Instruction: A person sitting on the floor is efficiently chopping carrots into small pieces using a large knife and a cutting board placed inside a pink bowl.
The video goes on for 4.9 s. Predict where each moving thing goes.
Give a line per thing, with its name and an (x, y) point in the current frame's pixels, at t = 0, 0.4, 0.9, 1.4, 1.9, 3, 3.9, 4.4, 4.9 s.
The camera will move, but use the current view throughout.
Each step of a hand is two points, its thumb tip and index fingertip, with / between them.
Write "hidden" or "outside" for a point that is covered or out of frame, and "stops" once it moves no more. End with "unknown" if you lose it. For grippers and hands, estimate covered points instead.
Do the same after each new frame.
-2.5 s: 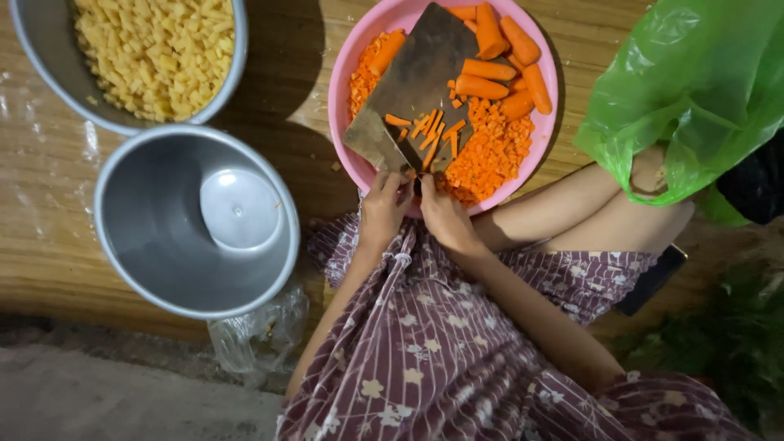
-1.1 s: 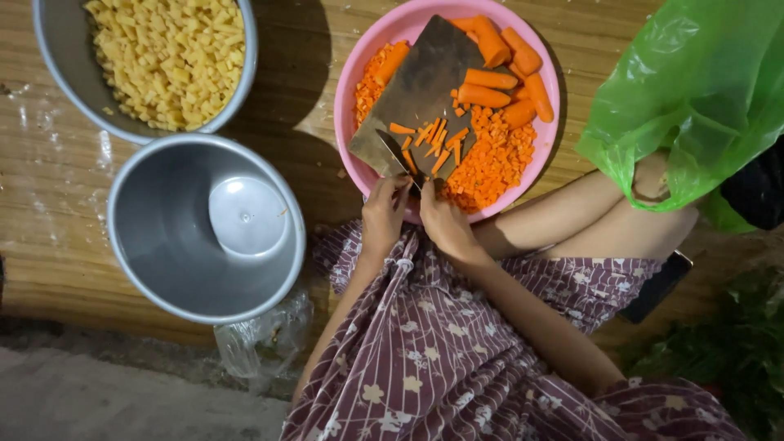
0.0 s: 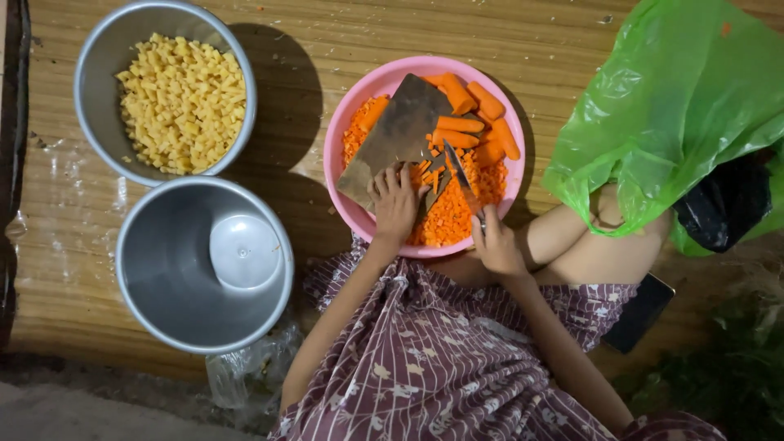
small kitchen knife: (464, 181) (461, 180) (458, 181) (438, 180) (433, 176) (438, 180) (443, 183) (459, 175) (452, 173)
bunch of thin carrot sticks: (429, 175) (432, 176) (423, 177) (407, 187) (396, 185) (399, 178) (407, 178) stops
left hand: (430, 187)/(408, 166) (437, 193)/(415, 165) (419, 189)/(419, 175) (416, 202)/(389, 164) (409, 204)/(372, 172) (405, 191)/(403, 180) (412, 197)/(404, 163) (410, 180)/(399, 170) (414, 169)/(397, 163)
right hand: (468, 224)/(478, 210) (461, 213)/(471, 201) (460, 223)/(471, 208) (445, 226)/(456, 208) (434, 216)/(445, 200) (442, 215)/(452, 203) (445, 214)/(457, 204) (460, 214)/(470, 202) (453, 213)/(464, 201)

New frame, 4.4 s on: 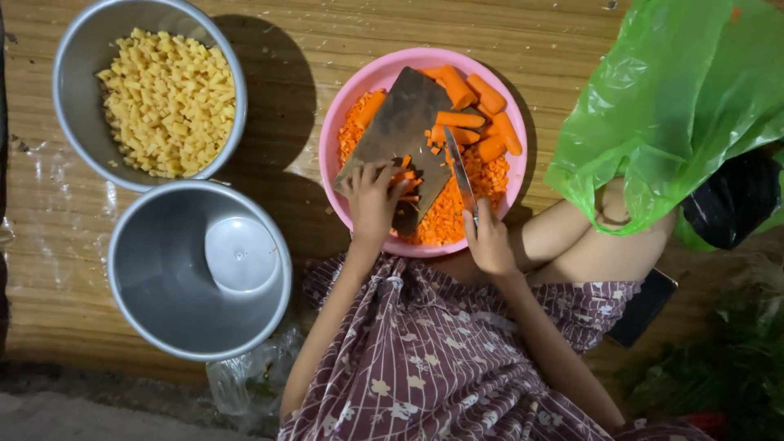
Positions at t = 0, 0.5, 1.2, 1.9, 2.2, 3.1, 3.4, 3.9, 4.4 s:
small kitchen knife: (462, 175) (455, 174) (424, 189) (421, 188) (422, 181) (425, 181) (420, 195) (420, 190) (415, 185)
left hand: (411, 182)/(400, 171) (414, 169)/(397, 164) (407, 195)/(395, 166) (406, 192)/(396, 172) (407, 188)/(399, 179) (409, 185)/(401, 181) (406, 186)/(399, 181) stops
right hand: (462, 216)/(473, 203) (456, 216)/(467, 203) (441, 233)/(446, 216) (432, 228)/(439, 211) (435, 226)/(437, 206) (446, 231)/(444, 213) (451, 238)/(442, 214) (447, 243)/(442, 215) (438, 228)/(436, 210)

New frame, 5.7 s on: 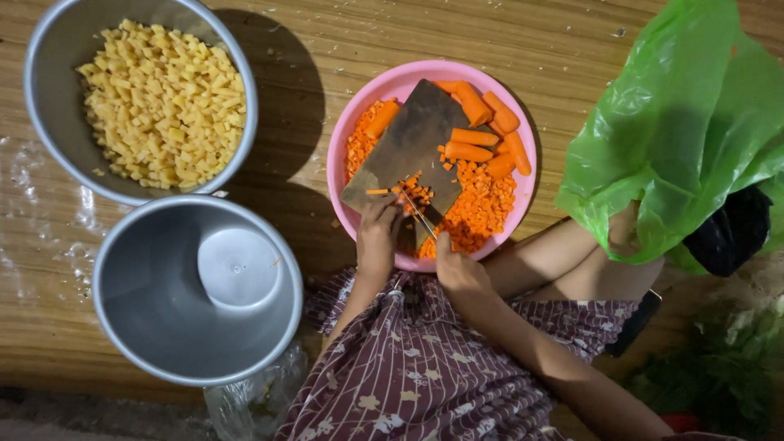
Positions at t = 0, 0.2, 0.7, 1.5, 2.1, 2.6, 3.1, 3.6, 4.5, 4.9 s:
small kitchen knife: (420, 214) (411, 196) (416, 214) (409, 199) (412, 204) (414, 200) (403, 202) (399, 196) (393, 195) (500, 190)
bunch of thin carrot sticks: (413, 195) (415, 194) (414, 195) (411, 193) (410, 193) (412, 190) (414, 192) (414, 191) (417, 190) (432, 194)
left hand: (405, 216)/(401, 215) (410, 216)/(405, 213) (412, 220)/(400, 201) (401, 217)/(398, 207) (403, 216)/(388, 201) (402, 210)/(393, 201) (400, 209)/(394, 206) (396, 211)/(390, 211) (394, 209)/(389, 211) (450, 199)/(431, 168)
right hand: (447, 233)/(441, 272) (439, 232)/(438, 234) (439, 260)/(433, 233) (429, 240)/(435, 221) (427, 243)/(434, 229) (439, 251)/(437, 226) (431, 237)/(428, 226) (425, 244)/(423, 223) (412, 242)/(416, 226) (501, 237)/(516, 217)

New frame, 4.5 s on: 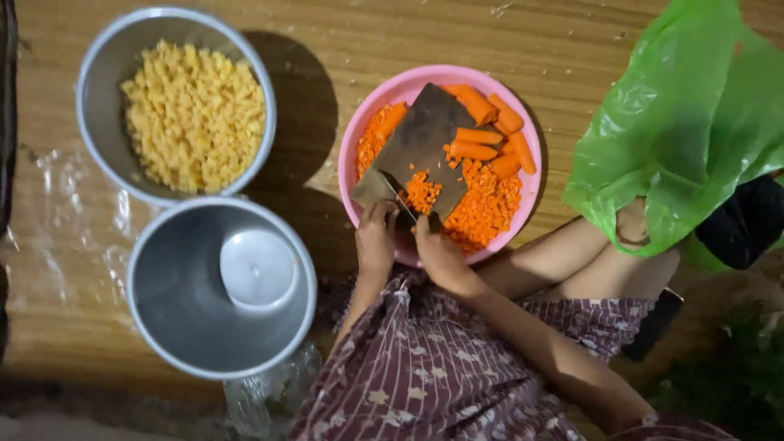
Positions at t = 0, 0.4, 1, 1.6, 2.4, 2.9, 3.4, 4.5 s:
small kitchen knife: (399, 198) (503, 191) (552, 195) (540, 197) (447, 204) (407, 212) (413, 205) (419, 218)
peeled carrot chunk: (477, 104) (477, 104) (477, 104) (473, 108) (428, 212) (420, 206) (423, 201) (421, 209)
left hand: (400, 212)/(395, 213) (453, 201)/(435, 170) (505, 173)/(511, 166) (490, 120)/(461, 97) (426, 225)/(429, 193) (420, 215)/(410, 212) (423, 210)/(411, 213) (421, 220)/(411, 216)
right hand: (418, 244)/(423, 228) (506, 238)/(520, 217) (541, 242)/(557, 228) (541, 233)/(544, 227) (461, 241)/(464, 223) (439, 249)/(434, 231) (447, 229)/(447, 230) (456, 258)/(455, 233)

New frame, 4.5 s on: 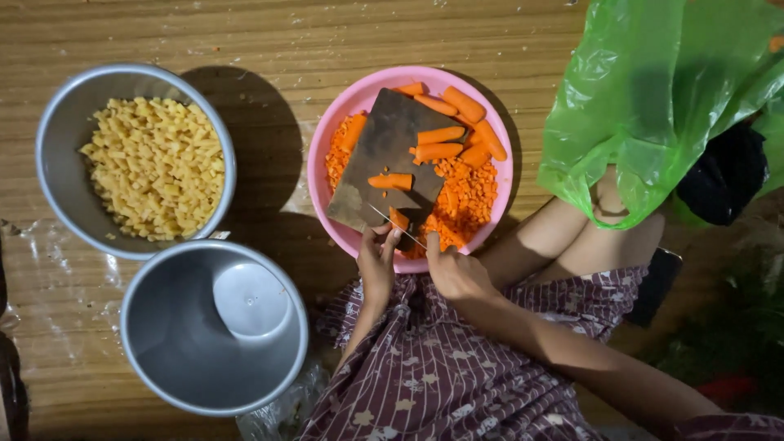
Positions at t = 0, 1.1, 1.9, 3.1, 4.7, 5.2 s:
small kitchen knife: (399, 228) (398, 226) (409, 219) (408, 224) (422, 215) (397, 215)
peeled carrot chunk: (398, 219) (400, 221) (398, 222) (399, 225) (375, 242) (391, 221)
left hand: (400, 232)/(391, 228) (396, 234)/(389, 227) (400, 234)/(391, 229) (391, 236)/(391, 224) (379, 253)/(359, 228) (395, 223)/(384, 221)
right hand: (443, 263)/(438, 237) (444, 263)/(429, 252) (447, 259)/(440, 239) (443, 262)/(435, 241) (436, 237)/(435, 222) (425, 256)/(420, 236)

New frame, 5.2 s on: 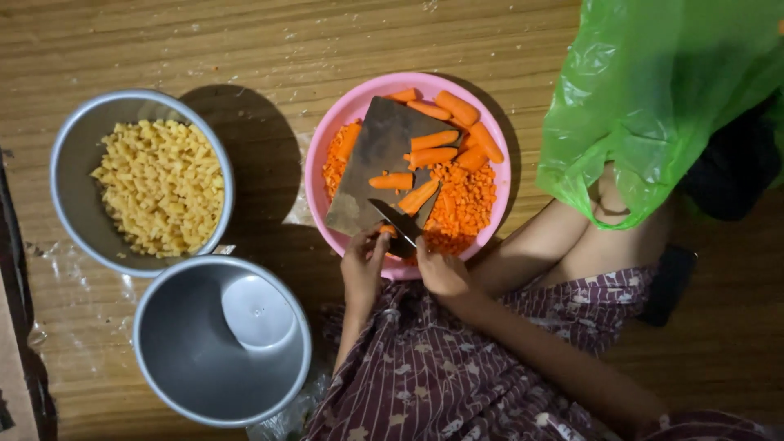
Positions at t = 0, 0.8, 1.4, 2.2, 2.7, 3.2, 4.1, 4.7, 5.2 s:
small kitchen knife: (397, 222) (404, 247) (391, 248) (378, 221) (405, 212) (433, 204) (412, 223) (405, 239) (388, 223)
left hand: (391, 233)/(381, 231) (376, 239)/(380, 242) (376, 246)/(388, 245) (385, 237)/(394, 237) (370, 254)/(372, 241) (380, 247)/(378, 233) (399, 246)/(392, 238) (387, 246)/(380, 243) (387, 246)/(379, 247)
right hand: (427, 262)/(422, 241) (428, 280)/(426, 253) (429, 285)/(423, 263) (406, 247)/(417, 255) (436, 242)/(432, 224) (448, 237)/(454, 221) (435, 249)/(429, 236) (421, 258)/(413, 248) (424, 259)/(412, 245)

